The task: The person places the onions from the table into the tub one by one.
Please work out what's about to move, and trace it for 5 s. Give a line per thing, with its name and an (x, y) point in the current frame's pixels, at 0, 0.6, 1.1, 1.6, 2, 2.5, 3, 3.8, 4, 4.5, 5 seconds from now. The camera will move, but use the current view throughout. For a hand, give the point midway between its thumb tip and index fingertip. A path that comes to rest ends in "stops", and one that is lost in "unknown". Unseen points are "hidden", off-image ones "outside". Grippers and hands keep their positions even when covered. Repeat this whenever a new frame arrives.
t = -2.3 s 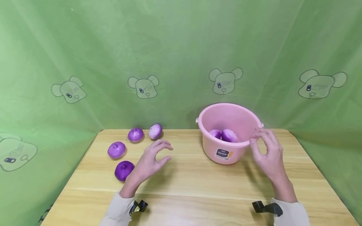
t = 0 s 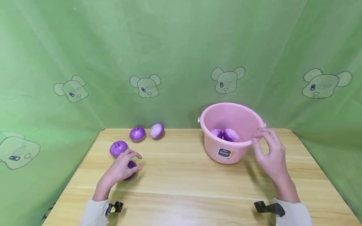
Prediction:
dark purple onion: (128, 170) (128, 170) (128, 170) (128, 168) (130, 167) (134, 161) (137, 155) (139, 149) (139, 147) (144, 142) (150, 136)
left hand: (151, 162) (147, 166) (146, 171) (147, 168) (148, 167) (151, 161) (154, 155) (156, 146) (157, 144) (161, 139) (167, 135)

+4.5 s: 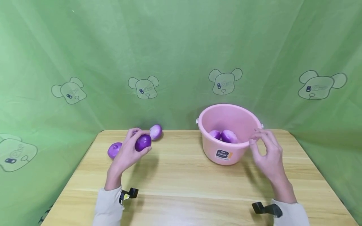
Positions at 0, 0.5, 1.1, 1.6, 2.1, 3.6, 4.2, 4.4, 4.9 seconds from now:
dark purple onion: (143, 143) (149, 138) (155, 135) (162, 134) (169, 132) (177, 128) (181, 124) (182, 124) (189, 124)
left hand: (159, 141) (165, 136) (171, 134) (178, 132) (185, 130) (193, 126) (195, 122) (197, 122) (203, 122)

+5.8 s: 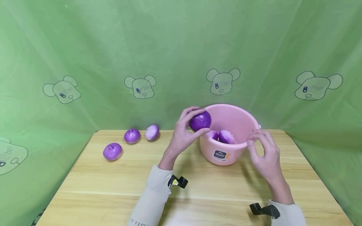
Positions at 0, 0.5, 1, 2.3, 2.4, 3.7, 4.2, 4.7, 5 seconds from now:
dark purple onion: (200, 121) (204, 121) (210, 119) (218, 126) (219, 126) (221, 135) stops
left hand: (215, 119) (220, 120) (227, 120) (234, 125) (234, 126) (233, 129) (225, 128) (215, 129) (210, 133)

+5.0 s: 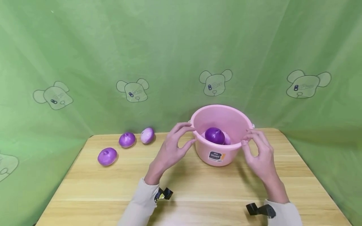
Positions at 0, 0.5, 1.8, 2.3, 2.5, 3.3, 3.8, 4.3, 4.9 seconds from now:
left hand: (204, 135) (193, 137) (169, 132) (156, 130) (155, 130) (144, 134) (137, 135) (133, 137) (128, 140)

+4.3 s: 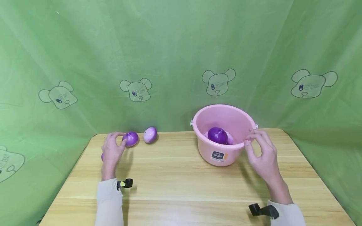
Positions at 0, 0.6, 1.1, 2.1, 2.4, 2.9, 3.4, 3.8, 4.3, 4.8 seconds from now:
light purple onion: (110, 156) (110, 156) (110, 156) (112, 153) (112, 152) (112, 153) (112, 151) (112, 150) (112, 147) (113, 146)
left hand: (135, 136) (131, 139) (130, 143) (130, 149) (130, 149) (129, 149) (128, 148) (128, 146) (128, 143) (130, 141)

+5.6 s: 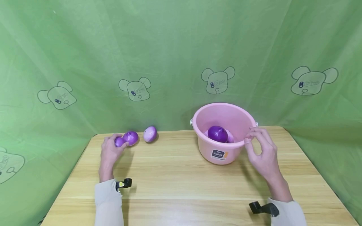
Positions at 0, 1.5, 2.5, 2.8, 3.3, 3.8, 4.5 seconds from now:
light purple onion: (118, 143) (123, 140) (130, 138) (131, 138) (135, 138) (137, 137) (141, 137)
left hand: (134, 138) (140, 136) (147, 135) (148, 135) (152, 135) (154, 135) (159, 134)

